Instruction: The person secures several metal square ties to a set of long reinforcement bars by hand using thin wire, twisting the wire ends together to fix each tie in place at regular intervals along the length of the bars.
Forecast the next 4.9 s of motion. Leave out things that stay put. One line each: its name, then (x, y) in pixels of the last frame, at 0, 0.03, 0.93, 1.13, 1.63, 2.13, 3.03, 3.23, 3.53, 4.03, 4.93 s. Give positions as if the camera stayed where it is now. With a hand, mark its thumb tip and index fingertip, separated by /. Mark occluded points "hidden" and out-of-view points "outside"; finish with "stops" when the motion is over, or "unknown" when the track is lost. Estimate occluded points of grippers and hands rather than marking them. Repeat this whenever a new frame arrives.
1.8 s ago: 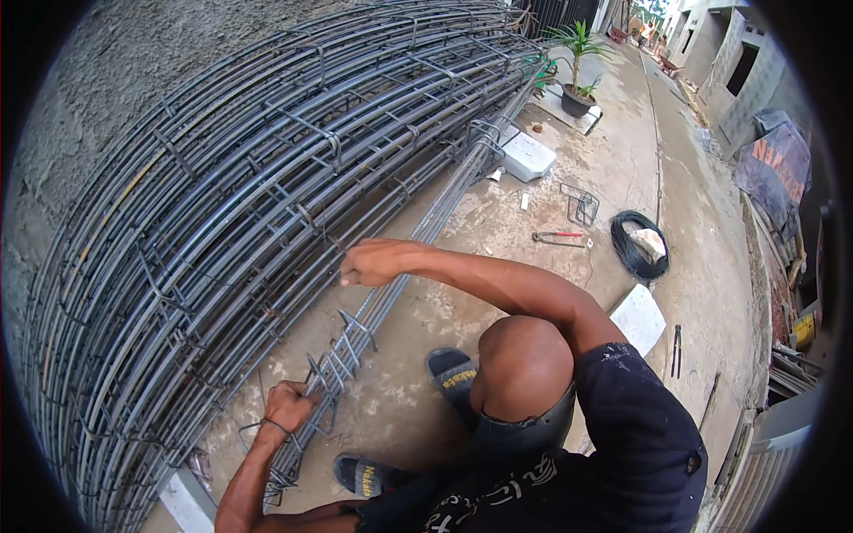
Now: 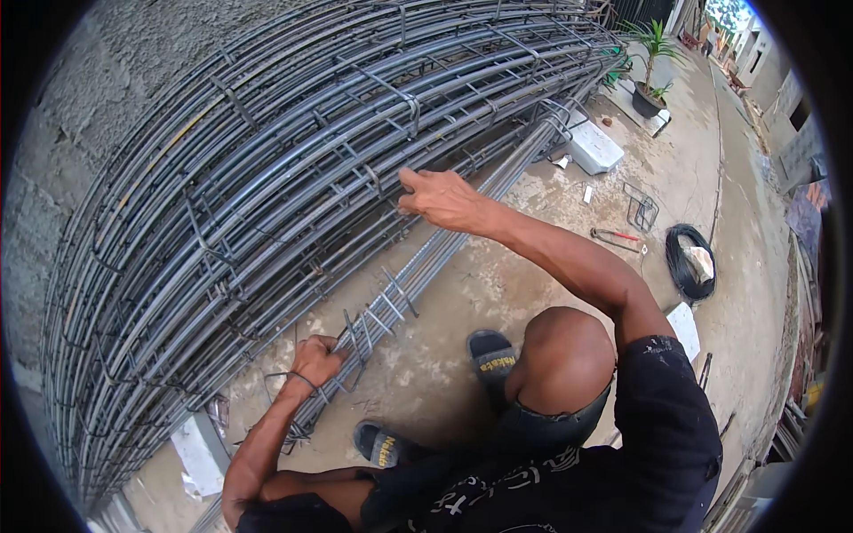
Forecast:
thin tie wire: hidden hidden (415, 220) (415, 218) (440, 215) (437, 227) (434, 220) (443, 225) (433, 236) (416, 221) hidden
left hand: (344, 353)/(334, 359) (344, 351)/(334, 358) (435, 226)/(425, 224) (435, 227)/(428, 229) (438, 221)/(425, 228) (439, 223)/(424, 226) (431, 215)/(426, 229) (432, 213)/(425, 226) (429, 217)/(434, 235) (423, 219)/(422, 220) (427, 241)/(420, 223)
right hand: (420, 207)/(411, 202) (420, 206)/(412, 202) (409, 205)/(407, 201) (403, 210)/(403, 200) (460, 208)/(456, 201) (447, 236)/(446, 237) (440, 227)/(458, 233) (449, 248)/(449, 238) (434, 251)/(435, 252) (408, 206)/(421, 226) (453, 230)/(456, 231)

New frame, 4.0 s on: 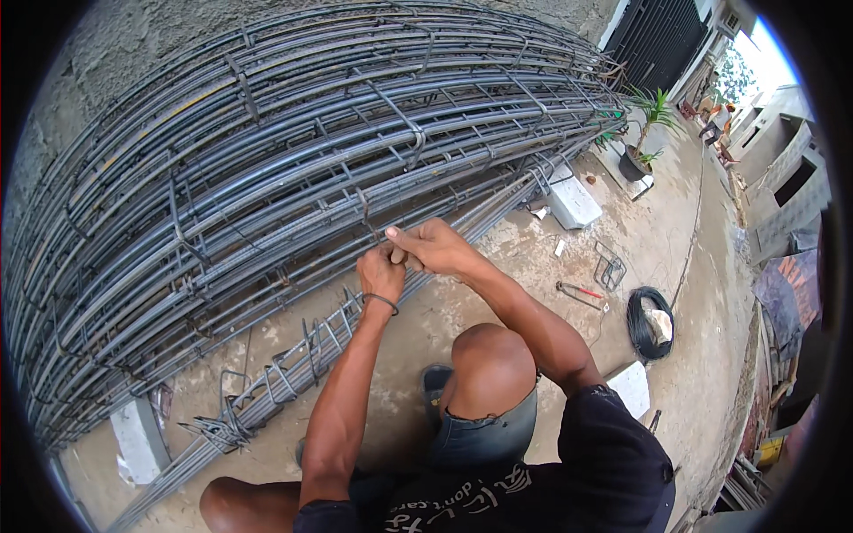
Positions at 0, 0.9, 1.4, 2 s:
left hand: (399, 248)/(398, 249) (399, 271)/(395, 251) (343, 475)/(349, 451) (321, 446)/(317, 438)
right hand: (390, 234)/(398, 255) (428, 266)/(431, 266) (459, 426)/(410, 400) (409, 396)/(400, 380)

